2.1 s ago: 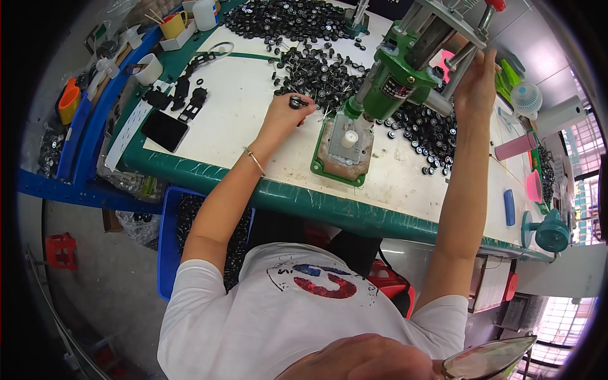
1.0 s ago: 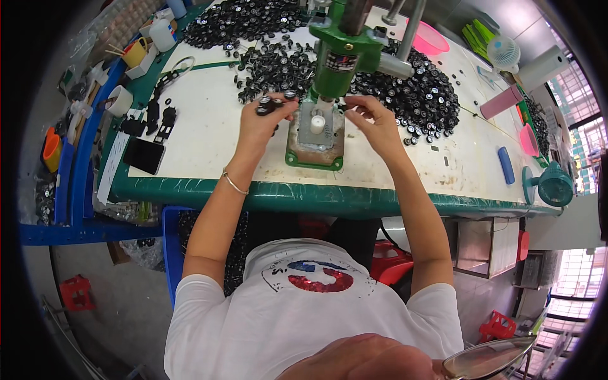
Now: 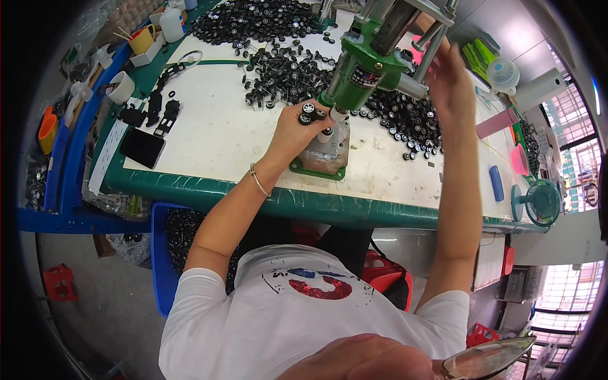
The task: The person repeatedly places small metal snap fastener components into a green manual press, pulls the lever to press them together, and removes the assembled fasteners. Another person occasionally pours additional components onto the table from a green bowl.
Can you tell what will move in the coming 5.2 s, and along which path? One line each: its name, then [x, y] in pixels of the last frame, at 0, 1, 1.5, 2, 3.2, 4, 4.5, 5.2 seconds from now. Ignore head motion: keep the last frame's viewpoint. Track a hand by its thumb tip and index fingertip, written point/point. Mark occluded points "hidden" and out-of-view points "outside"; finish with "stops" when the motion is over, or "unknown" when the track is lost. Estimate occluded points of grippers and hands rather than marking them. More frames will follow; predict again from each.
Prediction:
metal press lever with red tip: [434, 43] [443, 66] [475, 69] [435, 44] [430, 46] [430, 46] [429, 58] [433, 64]
bunch of black wheel-like parts on pins: [310, 114] [308, 118] [310, 120] [257, 110] [275, 116] [310, 112] [310, 112] [304, 114]
left hand: [334, 124]/[330, 119] [333, 128]/[330, 122] [332, 130]/[331, 118] [278, 105]/[277, 102] [299, 123]/[294, 121] [333, 126]/[330, 120] stops
right hand: [452, 45]/[433, 38] [493, 11]/[482, 30] [494, 38]/[479, 63] [452, 33]/[431, 29] [325, 125]/[326, 122] [417, 78]/[401, 73] outside/[454, 11] [476, 5]/[471, 25]

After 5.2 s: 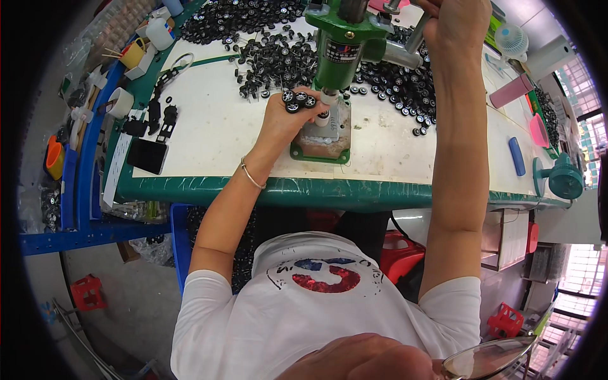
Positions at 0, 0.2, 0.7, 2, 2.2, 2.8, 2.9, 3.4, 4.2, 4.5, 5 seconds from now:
metal press lever with red tip: [423, 26] [427, 28] [419, 33] [442, 3] outside [417, 16] stops
bunch of black wheel-like parts on pins: [297, 100] [299, 102] [296, 101] [302, 99] [276, 107] hidden hidden hidden hidden hidden hidden
left hand: [327, 109]/[323, 105] [328, 110]/[324, 107] [327, 109]/[323, 103] [328, 107]/[324, 101] [299, 117]/[293, 113] [173, 192]/[168, 180] [194, 157]/[193, 149] [254, 95]/[256, 91] [240, 105]/[232, 95] [273, 100]/[275, 95] [308, 101]/[309, 97]
right hand: outside outside outside outside outside [432, 42]/[419, 40] [424, 65]/[414, 66] [413, 120]/[415, 110] [395, 119]/[395, 110] [384, 123]/[385, 113] [372, 118]/[373, 108]

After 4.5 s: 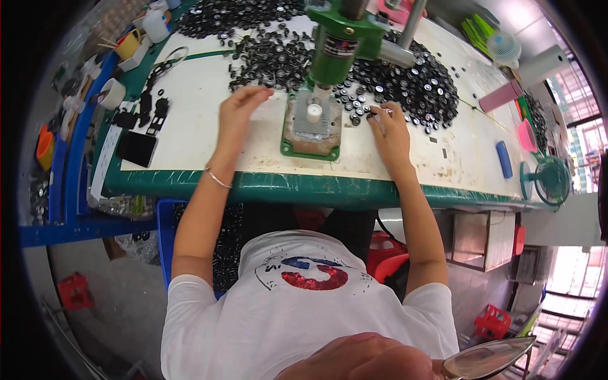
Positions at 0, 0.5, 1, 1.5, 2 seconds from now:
metal press lever with red tip: [413, 21] [413, 21] [413, 21] [413, 21] [403, 10]
small black round cap: [371, 116] [365, 109] [343, 109] [317, 110] hidden
left hand: [264, 95]/[266, 91] [299, 98]/[299, 93] [301, 103]/[301, 99] [319, 105]/[319, 100] [322, 103]/[324, 100]
right hand: [373, 121]/[374, 112] [362, 116]/[363, 107] [314, 117]/[314, 106] [349, 98]/[352, 81] outside

